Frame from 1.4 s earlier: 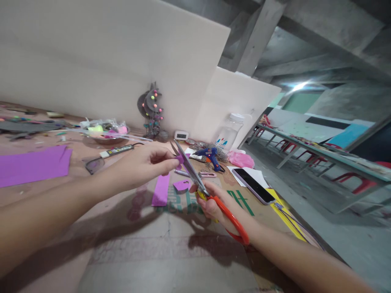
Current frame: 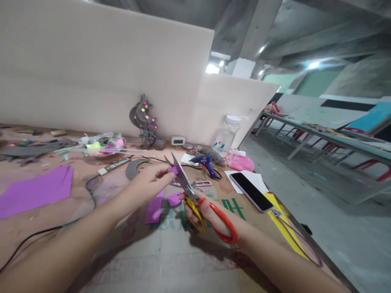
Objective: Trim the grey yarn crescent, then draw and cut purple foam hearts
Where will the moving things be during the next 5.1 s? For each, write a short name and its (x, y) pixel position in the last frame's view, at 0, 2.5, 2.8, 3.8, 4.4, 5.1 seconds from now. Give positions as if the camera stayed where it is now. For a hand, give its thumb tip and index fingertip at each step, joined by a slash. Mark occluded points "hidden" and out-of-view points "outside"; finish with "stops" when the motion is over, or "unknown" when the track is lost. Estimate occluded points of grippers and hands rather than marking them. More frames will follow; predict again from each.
left hand: (175, 173)/(171, 181) (172, 174)/(167, 184) (170, 172)/(166, 183) (169, 170)/(163, 180) stops

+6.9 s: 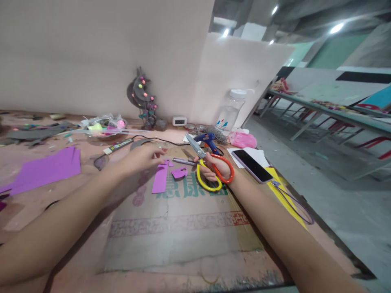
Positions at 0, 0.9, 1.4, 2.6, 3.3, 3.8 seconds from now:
scissors with red and yellow handles: (205, 161) (206, 161) (206, 162) (211, 173) (207, 172) (207, 175)
purple foam scrap with a cutout: (179, 173) (179, 173) (185, 172) (189, 174) stops
purple foam strip: (161, 178) (161, 178) (161, 178) (161, 170) (179, 176) (179, 176)
translucent plastic sheet: (171, 213) (171, 213) (140, 209) (130, 210) stops
left hand: (162, 160)/(163, 157) (186, 175)/(184, 175) (183, 174)/(181, 167) (190, 177)/(187, 169) (190, 179)/(187, 171) (192, 178)/(189, 172)
right hand: (203, 151)/(196, 161) (201, 152)/(195, 161) (202, 151)/(195, 159) (198, 177)/(202, 167) stops

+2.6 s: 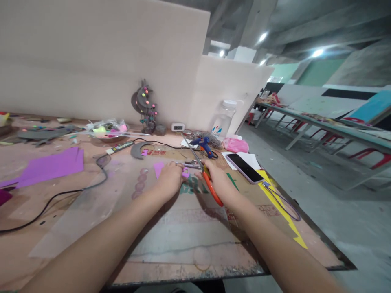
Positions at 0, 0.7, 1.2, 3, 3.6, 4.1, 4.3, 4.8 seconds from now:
scissors with red and yellow handles: (205, 171) (202, 171) (201, 174) (209, 165) (198, 160) (190, 176) (187, 181) (185, 183)
purple foam scrap with a cutout: (185, 174) (184, 174) (183, 176) (194, 168) (175, 160) (159, 141) stops
purple foam strip: (159, 168) (175, 173) stops
translucent plastic sheet: (127, 205) (126, 205) (126, 205) (168, 205) (162, 209) stops
left hand: (185, 176)/(183, 170) (186, 178)/(183, 171) (187, 178)/(185, 172) (154, 157)/(151, 157) (173, 164)/(167, 174) (158, 142)/(158, 155) (158, 143)/(155, 155) (158, 146)/(159, 157)
right hand: (193, 174)/(196, 166) (194, 175)/(195, 165) (194, 175)/(195, 165) (197, 170)/(199, 160) (184, 167)/(187, 159) (185, 182)/(181, 173) (181, 188)/(176, 177) (178, 189)/(175, 185)

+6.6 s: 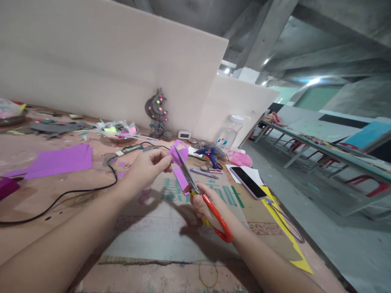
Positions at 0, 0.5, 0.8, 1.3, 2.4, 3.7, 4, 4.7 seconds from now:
purple foam scrap with a cutout: (179, 151) (179, 152) (179, 152) (178, 151) (178, 151) (184, 162) (184, 159) (184, 158)
left hand: (175, 157)/(169, 167) (175, 157)/(169, 168) (175, 155)/(169, 167) (176, 157)/(172, 169) (175, 158)/(171, 169) (179, 163)/(171, 176) stops

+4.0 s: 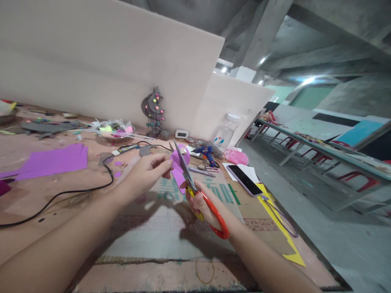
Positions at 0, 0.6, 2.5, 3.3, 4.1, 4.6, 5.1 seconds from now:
left hand: (175, 161)/(168, 174) (175, 161)/(168, 174) (182, 168)/(180, 170) (182, 168)/(181, 170) (181, 166)/(176, 172) (178, 163)/(173, 171) (176, 161)/(172, 169)

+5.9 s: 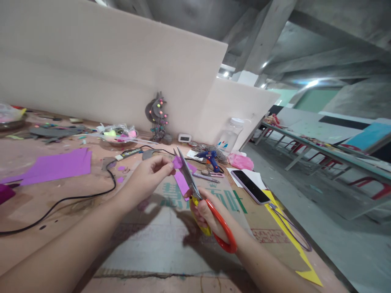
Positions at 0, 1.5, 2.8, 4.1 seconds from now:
left hand: (175, 163)/(173, 171) (182, 170)/(176, 175) (179, 166)/(177, 173) (174, 160)/(168, 168)

